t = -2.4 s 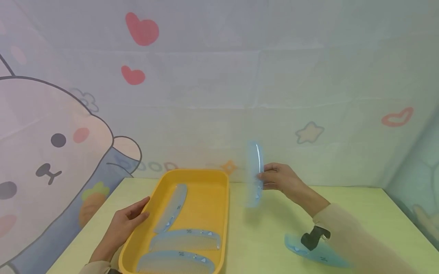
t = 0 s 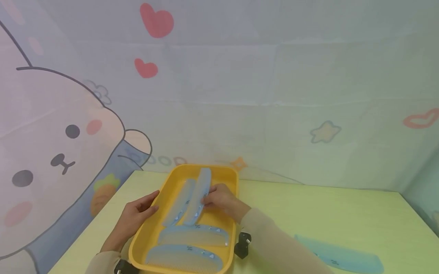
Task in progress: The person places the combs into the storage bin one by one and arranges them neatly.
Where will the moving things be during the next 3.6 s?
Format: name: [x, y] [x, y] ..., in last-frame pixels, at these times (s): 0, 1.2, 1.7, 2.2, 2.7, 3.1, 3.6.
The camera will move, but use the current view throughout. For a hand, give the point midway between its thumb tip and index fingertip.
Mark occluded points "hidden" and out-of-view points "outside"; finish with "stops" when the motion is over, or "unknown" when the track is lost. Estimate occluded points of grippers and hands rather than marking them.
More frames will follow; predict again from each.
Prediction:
right hand: [201, 196] [204, 200] [207, 194] [206, 202] [207, 202] [207, 184] [242, 173]

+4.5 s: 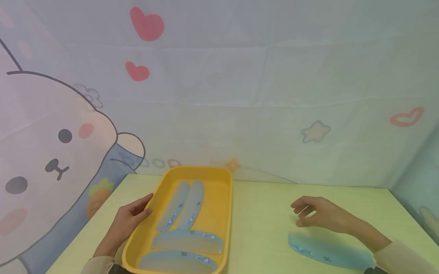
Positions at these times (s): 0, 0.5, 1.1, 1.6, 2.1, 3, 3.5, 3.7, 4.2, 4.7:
translucent blue comb: [330, 253] [330, 253] [330, 253] [330, 253] [328, 250] [319, 230] [313, 225] [310, 227] [307, 228] [287, 208]
right hand: [287, 210] [310, 229] [333, 244] [346, 248] [345, 247] [334, 222] [327, 220] [325, 227] [321, 228] [301, 211]

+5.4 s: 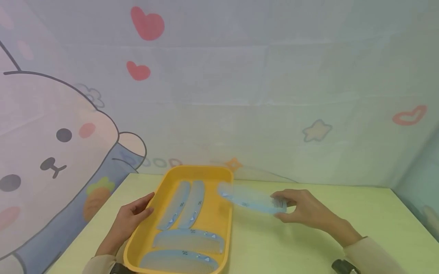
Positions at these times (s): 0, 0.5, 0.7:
translucent blue comb: [252, 200] [243, 206] [240, 205]
right hand: [269, 202] [260, 206] [257, 204]

